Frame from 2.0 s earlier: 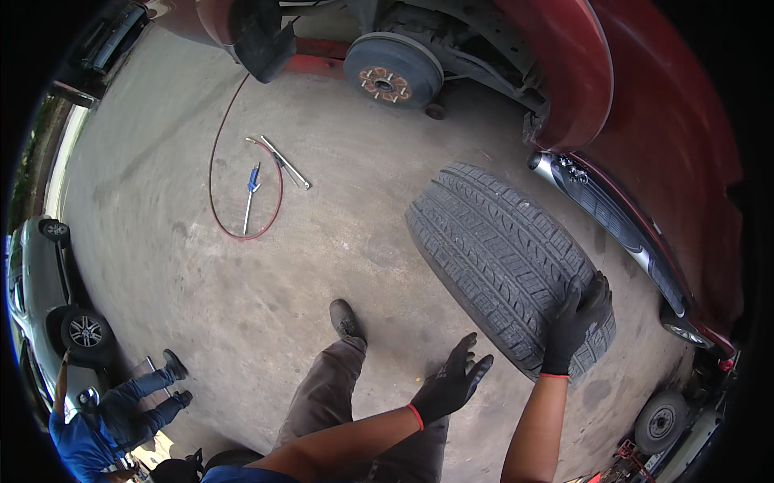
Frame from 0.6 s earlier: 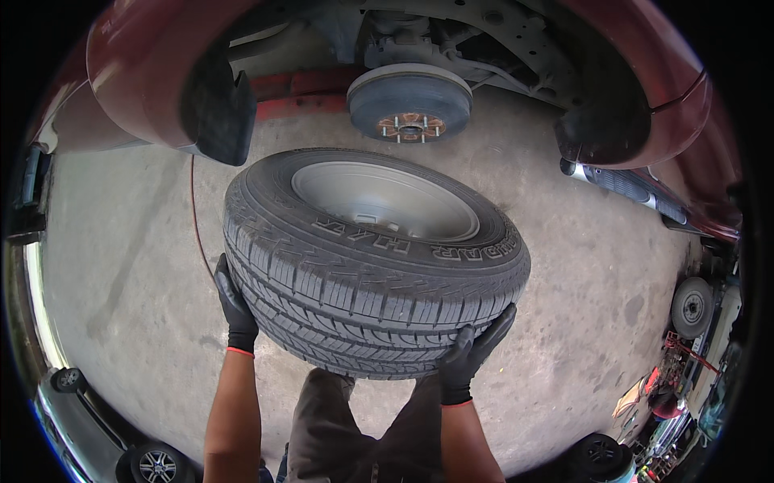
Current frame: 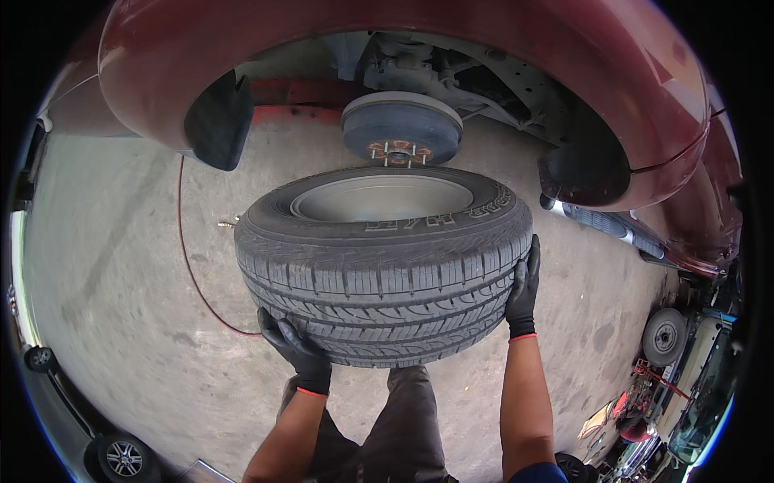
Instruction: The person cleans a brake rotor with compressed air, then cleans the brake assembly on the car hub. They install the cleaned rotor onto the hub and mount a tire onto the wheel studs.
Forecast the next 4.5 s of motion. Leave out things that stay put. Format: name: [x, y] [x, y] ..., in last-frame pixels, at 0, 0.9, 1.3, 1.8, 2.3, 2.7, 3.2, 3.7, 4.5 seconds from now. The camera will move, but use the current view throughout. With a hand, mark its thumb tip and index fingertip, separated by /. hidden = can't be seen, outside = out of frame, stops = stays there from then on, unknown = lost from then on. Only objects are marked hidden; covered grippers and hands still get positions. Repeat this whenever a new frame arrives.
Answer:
black Yokohama tire on silver alloy wheel: [382, 260] [398, 240] [429, 176] [436, 146] [424, 151] [420, 158] [418, 159] [435, 151] [422, 198]
left hand: [282, 321]/[262, 309] [251, 257]/[235, 241] [347, 174]/[331, 156] [397, 109]/[361, 80] [391, 103]/[355, 80] [388, 106]/[361, 89] [399, 109]/[371, 82] [393, 103]/[358, 75] [379, 105]/[353, 67]
right hand: [519, 263]/[535, 240] [501, 267]/[525, 255] [536, 179]/[539, 178] [370, 427]/[378, 425] [294, 420]/[291, 416] [353, 405]/[349, 408] [350, 438]/[349, 435] [295, 396]/[294, 390] [478, 162]/[538, 143]

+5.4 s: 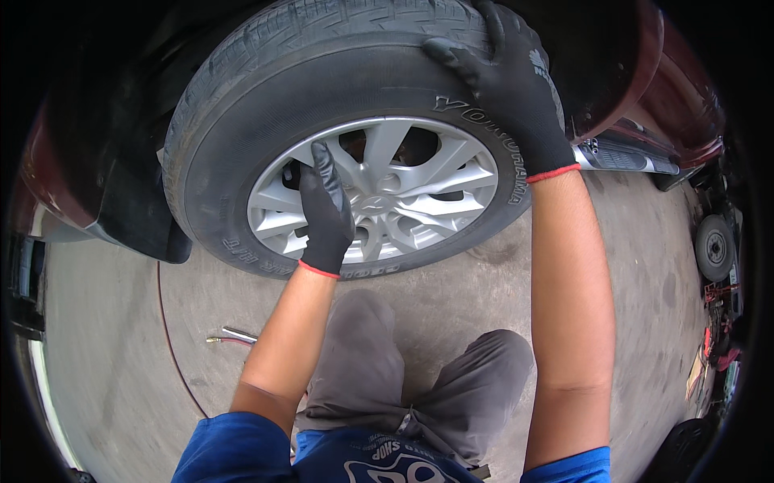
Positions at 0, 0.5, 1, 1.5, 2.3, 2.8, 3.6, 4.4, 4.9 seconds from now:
black Yokohama tire on silver alloy wheel: [360, 151] [374, 148] [359, 143] [356, 143] [360, 152] [356, 166] [363, 149] [358, 143] [336, 162]
left hand: [313, 148]/[339, 153] [310, 140]/[329, 139] [304, 141]/[315, 137] [296, 144]/[318, 143] [321, 120]/[331, 121] [322, 112]/[346, 131] [306, 134]/[314, 126] [294, 147]/[300, 141] [285, 139]/[271, 143]
right hand: [426, 50]/outside [509, 219]/[512, 216] [469, 245]/[454, 231] [452, 250]/[436, 238] [448, 246]/[435, 232] [448, 243]/[434, 228] [454, 252]/[444, 238] [447, 253]/[438, 240] [440, 256]/[429, 250]

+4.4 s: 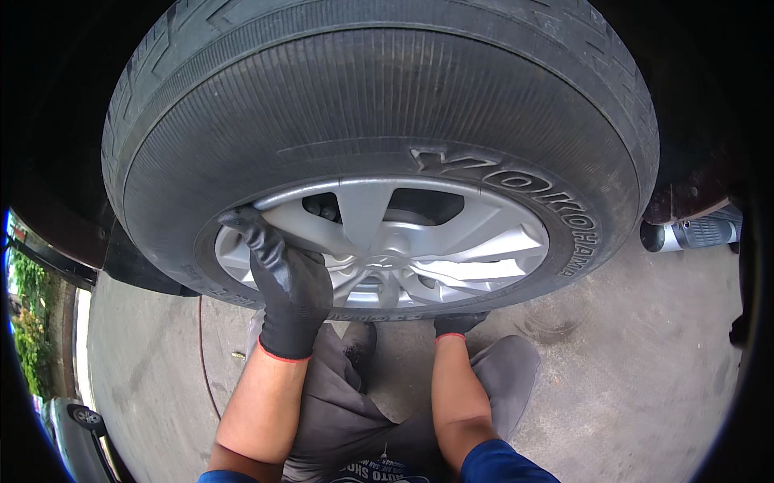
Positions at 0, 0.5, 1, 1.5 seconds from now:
black Yokohama tire on silver alloy wheel: [381, 169] [380, 173] [421, 187] [437, 178]
left hand: [224, 233]/[276, 187] [175, 259]/[198, 229] [195, 32]/[189, 12] [210, 11]/outside
right hand: [490, 300]/[484, 280] [484, 299]/[474, 286] [671, 271]/[675, 269] [685, 217]/[685, 223]

